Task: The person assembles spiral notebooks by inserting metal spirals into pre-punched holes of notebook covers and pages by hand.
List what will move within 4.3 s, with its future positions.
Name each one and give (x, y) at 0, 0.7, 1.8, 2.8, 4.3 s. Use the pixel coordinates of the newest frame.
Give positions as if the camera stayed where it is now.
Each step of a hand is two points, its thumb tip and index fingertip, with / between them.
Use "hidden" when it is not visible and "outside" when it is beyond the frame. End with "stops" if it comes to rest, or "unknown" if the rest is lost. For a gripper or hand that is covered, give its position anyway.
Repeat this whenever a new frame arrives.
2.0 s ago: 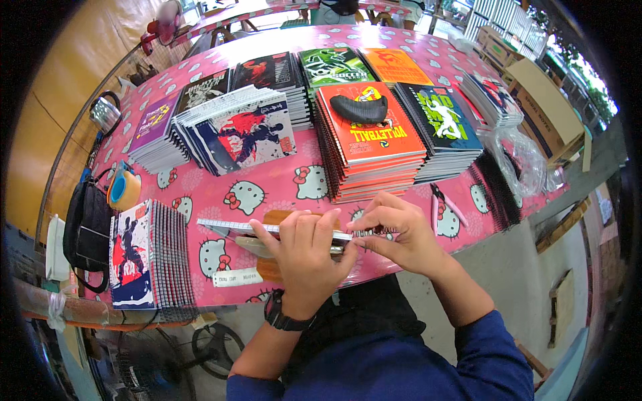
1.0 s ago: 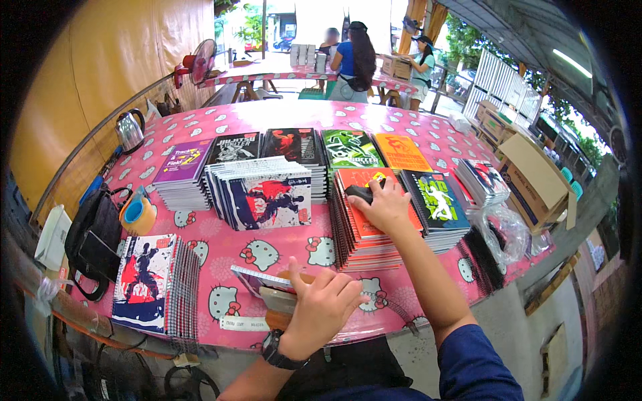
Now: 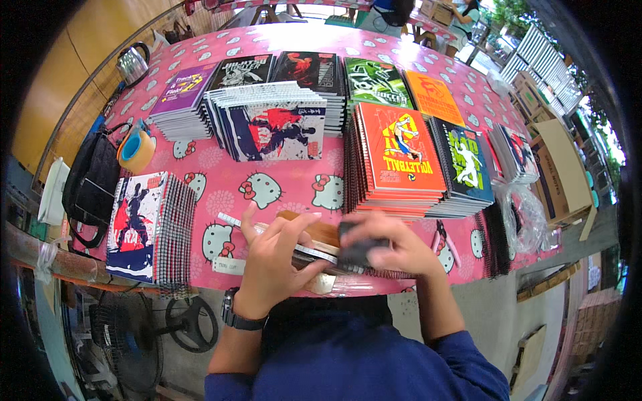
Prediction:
black rubber grip pad: (359, 248) (340, 231) (305, 236) (284, 204) (309, 196)
navy, red and white notebook: (296, 251) (288, 247) (291, 244) (295, 242) (101, 223)
black metal spiral coil: (386, 273) (378, 270) (332, 265) (315, 243) (158, 200)
left hand: (324, 262)/(317, 217) (310, 256)/(300, 210) (259, 228)/(239, 198) (251, 221)/(245, 198) (117, 267)/(102, 243)
right hand: (382, 260)/(356, 238) (365, 252)/(337, 236) (329, 243)/(296, 225) (281, 210)/(273, 200) (141, 49)/(142, 57)

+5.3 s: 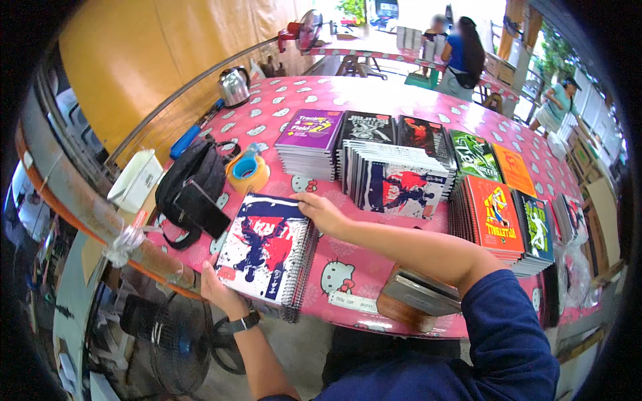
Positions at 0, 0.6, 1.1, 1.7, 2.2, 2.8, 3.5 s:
navy, red and white notebook: (403, 190) (402, 187) (437, 238) (446, 285) (431, 279) (425, 276) (432, 275)
left hand: (202, 265)/(215, 254) (167, 300)/(154, 288) (385, 246)/(365, 229) (406, 277)/(404, 258) (363, 249)/(359, 227) (370, 240)/(370, 231) (454, 291)/(462, 277)
right hand: (297, 206)/(290, 201) (397, 174)/(397, 160) (452, 226)/(461, 205) (452, 317)/(453, 303) (441, 305)/(453, 278) (532, 295)/(536, 293) (537, 276)/(540, 258)

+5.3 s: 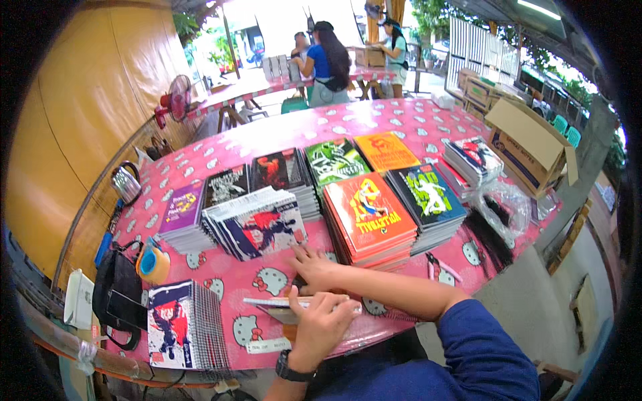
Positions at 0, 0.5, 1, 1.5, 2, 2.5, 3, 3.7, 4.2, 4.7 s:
black rubber grip pad: (301, 280) (274, 263) (294, 276) (352, 290) (358, 300) (349, 314) (352, 304) (353, 302) (332, 314) (314, 300)
navy, red and white notebook: (296, 306) (291, 309) (286, 307) (289, 307) (304, 313) (307, 315) (308, 313) (313, 318) (302, 318) (315, 314)
black metal spiral coil: (393, 315) (383, 317) (388, 312) (391, 306) (392, 318) (386, 324) (385, 319) (366, 325) (371, 327) (353, 321)
left hand: (355, 313)/(356, 306) (353, 312)/(350, 300) (355, 307)/(351, 297) (349, 316)/(348, 304) (333, 319)/(326, 308) (327, 324)/(315, 296) (333, 323)/(327, 312) (310, 320)/(298, 291) (311, 319)/(283, 282) (274, 298)/(257, 277)
right hand: (301, 290)/(287, 259) (288, 282)/(287, 259) (312, 280)/(305, 269) (362, 299)/(355, 287) (373, 301)/(356, 286) (367, 300)/(353, 290) (362, 315)/(348, 301) (346, 311)/(341, 295) (343, 324)/(318, 311) (335, 304)/(312, 299)

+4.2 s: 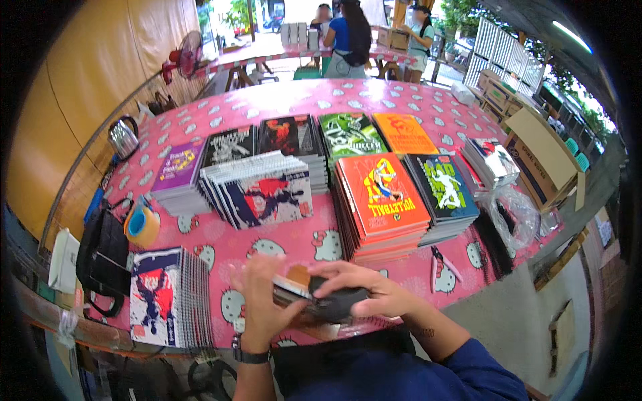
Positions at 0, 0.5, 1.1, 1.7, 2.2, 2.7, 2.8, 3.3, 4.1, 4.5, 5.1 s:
black rubber grip pad: (338, 301) (332, 279) (326, 258) (308, 242) (288, 248) stops
navy, red and white notebook: (301, 299) (318, 294) (328, 284) (328, 282) (354, 295) (227, 252) (152, 260) (171, 291) (156, 293) stops
navy, red and white notebook: (269, 198) (269, 198) (269, 198) (269, 198) (269, 198) (269, 198) (269, 198) (272, 197) (303, 273) (284, 269) (303, 288)
black metal spiral coil: (376, 320) (360, 310) (335, 295) (335, 276) (381, 291) (225, 213) (203, 286) (200, 289) (181, 296) stops
left hand: (309, 301)/(286, 258) (273, 274)/(256, 248) (271, 269)/(262, 253) (272, 263)/(270, 250) (336, 275)/(330, 263) (144, 278)/(147, 275) (99, 322)/(91, 313) (133, 327)/(130, 317) (248, 282)/(227, 260) (243, 283)/(241, 277) (256, 305)/(231, 257)
right hand: (351, 316)/(323, 296) (346, 292)/(317, 281) (319, 274)/(296, 268) (302, 256)/(301, 228) (336, 280)/(348, 264) (399, 201)/(401, 171) (362, 186)/(356, 169) (274, 177)/(270, 166) (331, 246)/(327, 236) (339, 261)/(328, 235) (358, 304)/(365, 257)

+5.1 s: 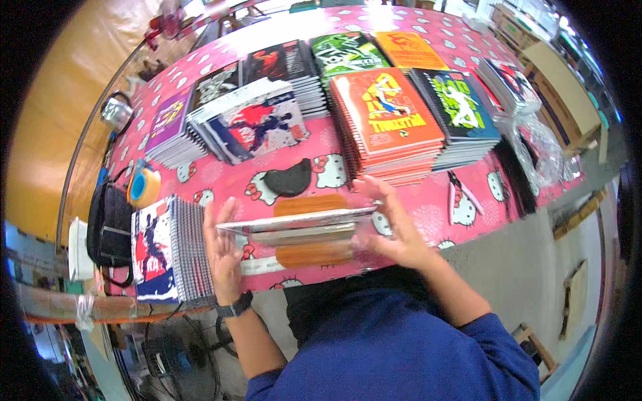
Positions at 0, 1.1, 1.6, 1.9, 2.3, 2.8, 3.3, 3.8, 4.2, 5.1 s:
black rubber grip pad: (289, 179) (289, 179) (289, 179) (289, 179) (289, 179) (312, 178) (388, 209) (382, 218) (379, 204) (335, 192)
navy, red and white notebook: (298, 223) (286, 228) (289, 220) (287, 218) (277, 226) (282, 225) (302, 231) (298, 226) (307, 225) (305, 219)
black metal spiral coil: hidden (447, 196) (392, 211) (383, 219) (389, 237) (391, 241) (398, 245) (400, 238) (406, 233) (372, 220)
left hand: (246, 248)/(218, 200) (363, 234)/(331, 199) (365, 218)/(354, 199) (364, 228)/(351, 207) (360, 240)/(355, 234) (364, 236)/(359, 225) (343, 238)/(329, 203) (323, 231)/(304, 193) (324, 232)/(306, 196) (296, 222)/(240, 189)
right hand: (360, 238)/(364, 181) (449, 197)/(435, 176) (387, 219)/(379, 207) (382, 231)/(374, 224) (313, 204)/(302, 182) (323, 174)/(312, 180) (380, 218)/(374, 202) (387, 212)/(368, 205) (376, 202)/(359, 189) (340, 203)/(313, 191)

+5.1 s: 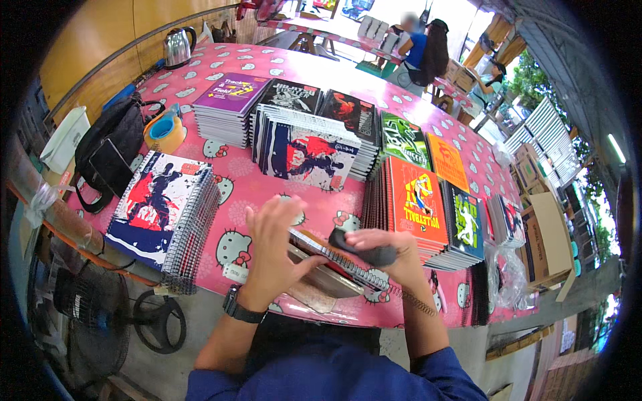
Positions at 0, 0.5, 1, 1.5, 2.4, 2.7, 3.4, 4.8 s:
black rubber grip pad: (363, 249) (347, 249) (325, 225) (304, 220) (328, 231) stops
navy, red and white notebook: (331, 258) (325, 260) (328, 254) (322, 253) (353, 273) (352, 277) (349, 277) (116, 213)
black metal spiral coil: (381, 283) (358, 277) (349, 263) (338, 260) (379, 276) (371, 280) (397, 288) (133, 207)
left hand: (317, 256)/(297, 204) (298, 242)/(270, 203) (291, 233)/(276, 202) (286, 236)/(275, 205) (358, 276)/(361, 262) (350, 279)/(349, 268) (356, 273)/(341, 258) (134, 104)/(129, 122)
right hand: (359, 258)/(348, 239) (348, 258)/(338, 238) (338, 238)/(325, 218) (319, 231)/(306, 215) (369, 282)/(380, 264) (361, 292)/(371, 271) (358, 279)/(369, 264) (411, 276)/(409, 265)

